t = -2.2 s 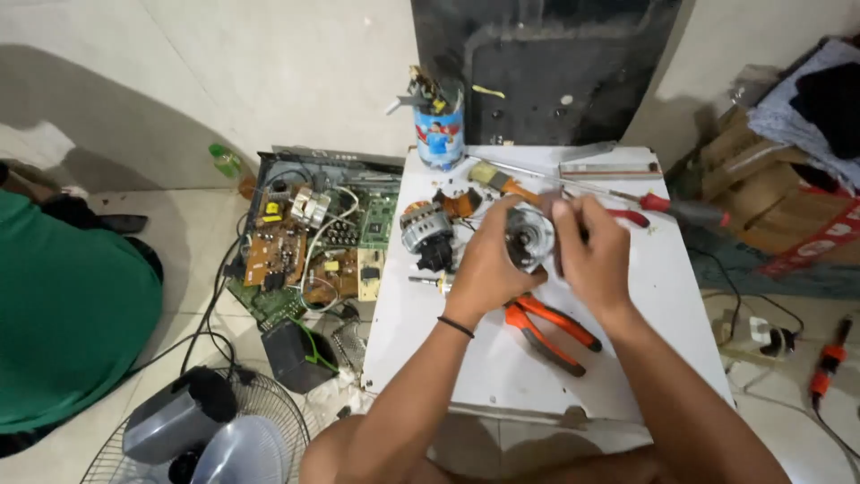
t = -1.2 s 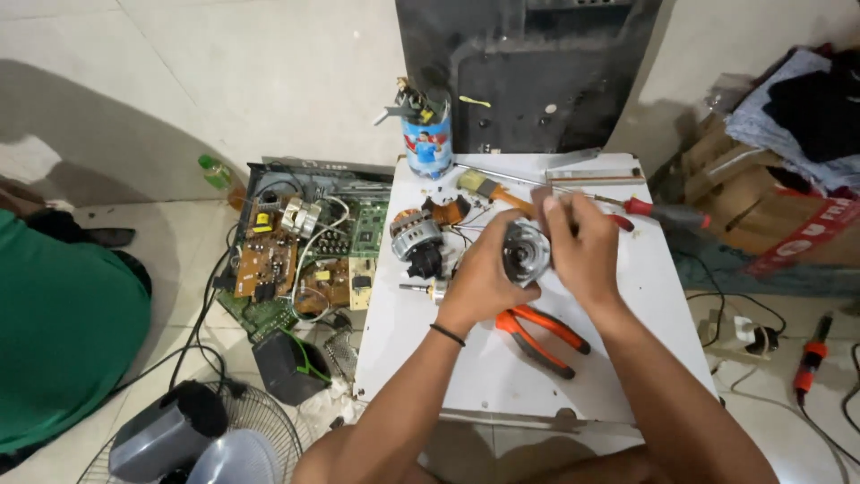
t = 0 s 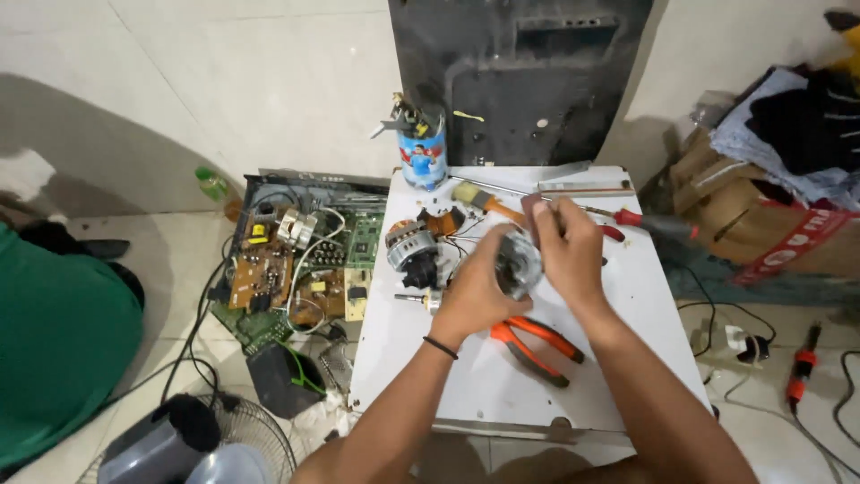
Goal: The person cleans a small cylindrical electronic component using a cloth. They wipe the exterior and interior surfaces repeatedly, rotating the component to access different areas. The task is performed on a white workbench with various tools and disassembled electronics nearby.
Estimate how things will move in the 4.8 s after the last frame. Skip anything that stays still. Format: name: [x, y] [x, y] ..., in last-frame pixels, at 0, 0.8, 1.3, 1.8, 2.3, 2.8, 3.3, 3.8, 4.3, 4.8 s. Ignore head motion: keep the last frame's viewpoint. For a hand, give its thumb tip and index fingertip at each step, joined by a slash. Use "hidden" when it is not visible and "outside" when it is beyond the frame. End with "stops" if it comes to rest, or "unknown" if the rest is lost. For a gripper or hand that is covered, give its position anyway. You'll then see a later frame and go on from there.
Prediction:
round silver motor end cap: [516, 262] [516, 259] [520, 261] [505, 251] [504, 250] [510, 255] [517, 260] [517, 258] [518, 257] [507, 247]
folded brown abrasive cloth: [533, 215] [532, 210] [535, 210] [522, 221] [530, 232] [533, 234] [531, 213] [530, 211] [535, 211] [544, 224]
left hand: [533, 304]/[517, 226] [531, 300]/[515, 225] [538, 302]/[518, 224] [526, 285]/[502, 214] [526, 285]/[506, 214] [529, 290]/[508, 216] [532, 299]/[514, 223] [536, 300]/[516, 224] [533, 302]/[520, 226] [523, 273]/[518, 201]
right hand: [538, 207]/[544, 228] [539, 204]/[535, 221] [542, 207]/[540, 223] [527, 217]/[526, 233] [530, 232]/[530, 252] [537, 222]/[540, 244] [537, 211]/[539, 225] [535, 208]/[535, 222] [541, 211]/[540, 223] [552, 198]/[544, 221]

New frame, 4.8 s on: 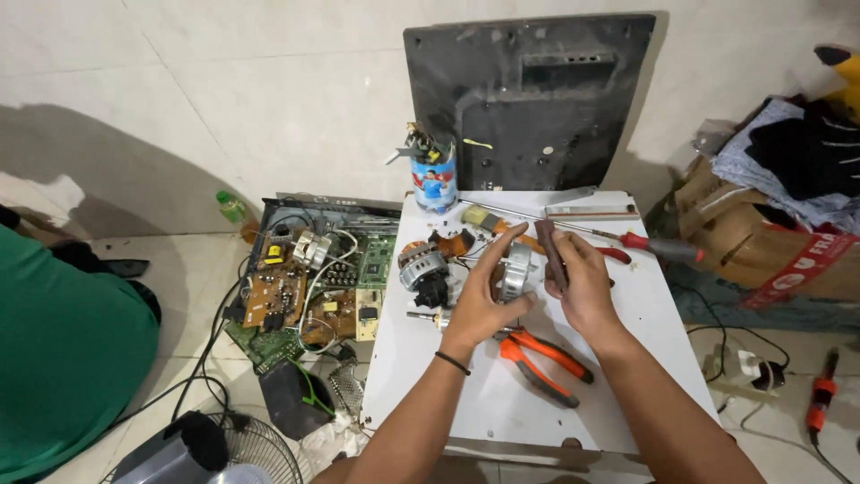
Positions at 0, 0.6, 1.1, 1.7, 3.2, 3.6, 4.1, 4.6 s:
round silver motor end cap: [515, 272] [510, 276] [496, 276] [502, 266] [516, 280] [523, 291] [527, 291] [499, 269]
folded brown abrasive cloth: [550, 250] [544, 241] [544, 243] [546, 241] [536, 266] [528, 254] [529, 248] [528, 273]
left hand: [530, 297]/[525, 228] [492, 258]/[519, 244] [453, 247]/[499, 260] [499, 264]/[510, 239] [544, 319]/[516, 246] [546, 331]/[523, 262] [545, 331]/[523, 260] [519, 297]/[490, 235]
right hand: [557, 225]/[550, 247] [556, 234]/[541, 231] [548, 244]/[540, 233] [550, 243]/[544, 233] [537, 252]/[539, 277] [532, 245]/[537, 264] [536, 245]/[538, 255] [529, 258]/[532, 276]

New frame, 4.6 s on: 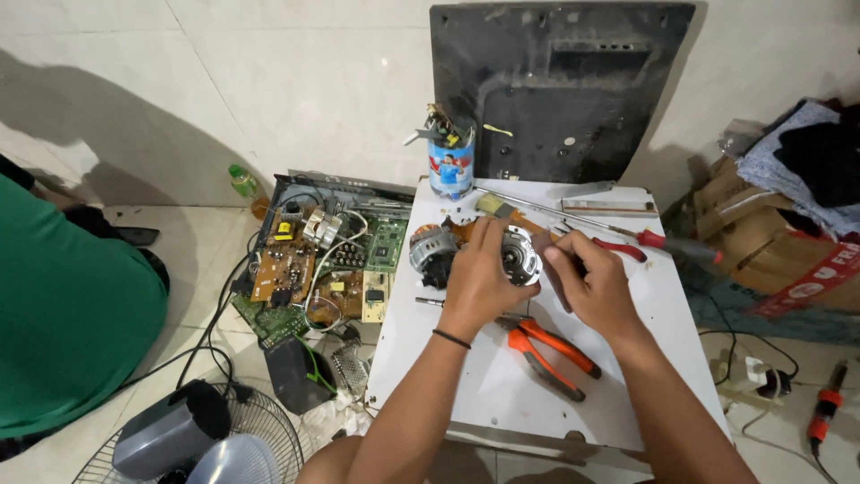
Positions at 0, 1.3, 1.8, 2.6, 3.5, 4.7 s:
round silver motor end cap: [519, 257] [459, 247] [471, 225] [506, 205] [510, 214] [534, 258]
folded brown abrasive cloth: [550, 262] [516, 284] [530, 257] [579, 194] [554, 216] [550, 217]
orange-handled pliers: [547, 354] [561, 333] [563, 310] [568, 263] [568, 263] hidden
motor stator with copper windings: [433, 253] [463, 220] [474, 200] [463, 204] stops
left hand: [538, 286]/[512, 222] [479, 270]/[452, 222] [486, 246]/[461, 200] [487, 175]/[500, 147] [552, 248]/[508, 185] [542, 236]/[540, 233]
right hand: [551, 247]/[553, 266] [519, 317]/[509, 277] [547, 275]/[526, 255] [588, 191]/[567, 181] [560, 216]/[549, 217] [555, 217]/[548, 210]

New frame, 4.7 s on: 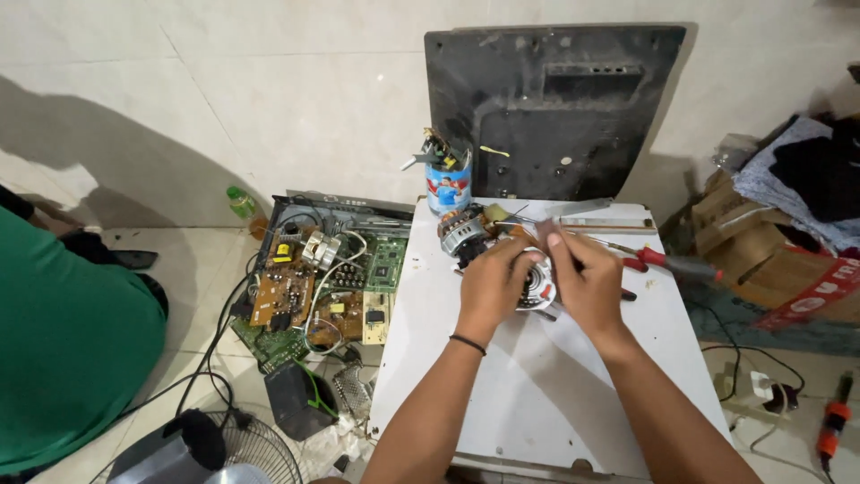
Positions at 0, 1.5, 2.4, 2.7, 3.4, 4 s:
round silver motor end cap: [533, 280] [531, 290] [536, 298] [534, 300] [519, 276] [514, 275]
folded brown abrasive cloth: [548, 239] [542, 243] [544, 249] [542, 250] [546, 271] [543, 270]
left hand: [541, 258]/[539, 255] [542, 265]/[539, 261] [554, 281]/[545, 278] [551, 281]/[546, 275] [516, 256]/[513, 248] [514, 252]/[511, 246]
right hand: [553, 240]/[546, 233] [551, 246]/[543, 251] [555, 251]/[544, 253] [553, 252]/[542, 251] [546, 253]/[535, 251] [547, 252]/[534, 268]

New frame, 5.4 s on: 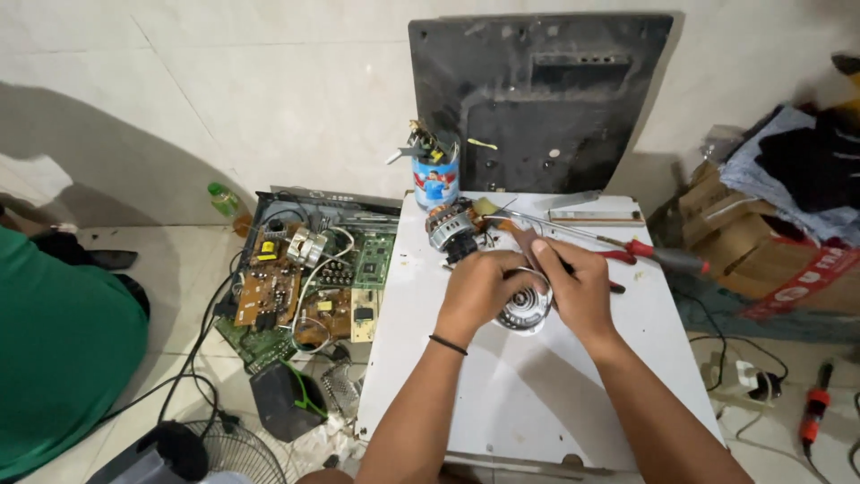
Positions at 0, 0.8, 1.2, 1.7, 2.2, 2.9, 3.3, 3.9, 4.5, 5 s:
round silver motor end cap: [521, 297] [493, 266] [519, 293] [500, 272] [522, 300] [525, 304] [527, 307] [501, 270] [510, 284] [502, 274]
folded brown abrasive cloth: [529, 249] [527, 270] [529, 249] [531, 266] [526, 250] [528, 251] [529, 254] [528, 268] [526, 258] [527, 266]
left hand: [541, 287]/[532, 279] [499, 242]/[499, 242] [534, 278]/[528, 275] [508, 248]/[503, 243] [542, 286]/[532, 284] [546, 290]/[536, 285] [545, 294]/[538, 288] [505, 247]/[501, 247] [522, 264]/[518, 259] [514, 253]/[507, 248]
right hand: [540, 248]/[528, 254] [525, 254]/[519, 245] [539, 248]/[529, 250] [533, 253]/[523, 276] [538, 251]/[527, 251] [540, 252]/[531, 251] [539, 255]/[529, 256] [531, 250]/[522, 243] [532, 253]/[520, 259] [530, 253]/[518, 266]

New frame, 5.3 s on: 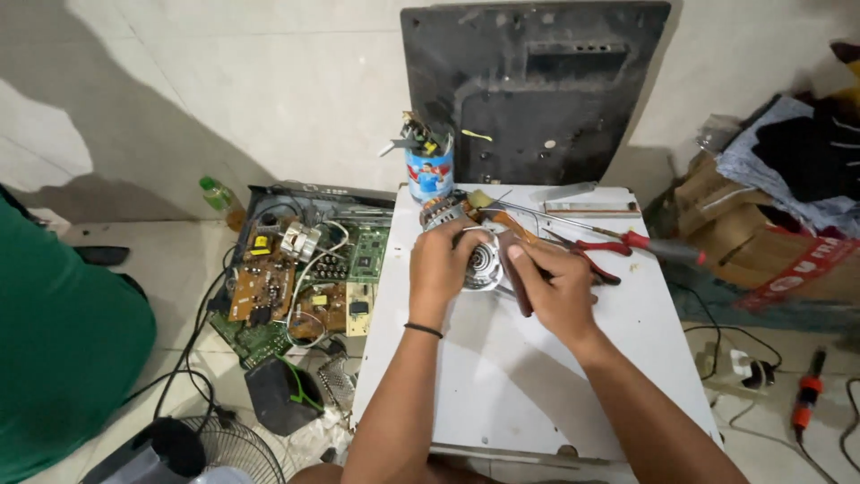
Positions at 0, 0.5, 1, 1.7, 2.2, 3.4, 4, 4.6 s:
round silver motor end cap: [481, 259] [500, 270] [492, 252] [508, 232] [476, 250] [472, 261] [498, 292] [466, 262]
folded brown abrasive cloth: [515, 269] [534, 246] [521, 241] [558, 230] [519, 240] [496, 274] [505, 252] [492, 273]
left hand: [487, 239]/[485, 238] [502, 244]/[507, 251] [473, 222]/[489, 218] [463, 213]/[473, 218] [450, 214]/[468, 219] [441, 216]/[468, 252] [497, 242]/[491, 279] [443, 219]/[461, 241]
right hand: [513, 249]/[504, 257] [543, 220]/[530, 233] [499, 265]/[507, 241] [529, 225]/[533, 234] [492, 251]/[499, 235] [496, 260]/[487, 248] [505, 248]/[507, 282] [490, 259]/[485, 274]

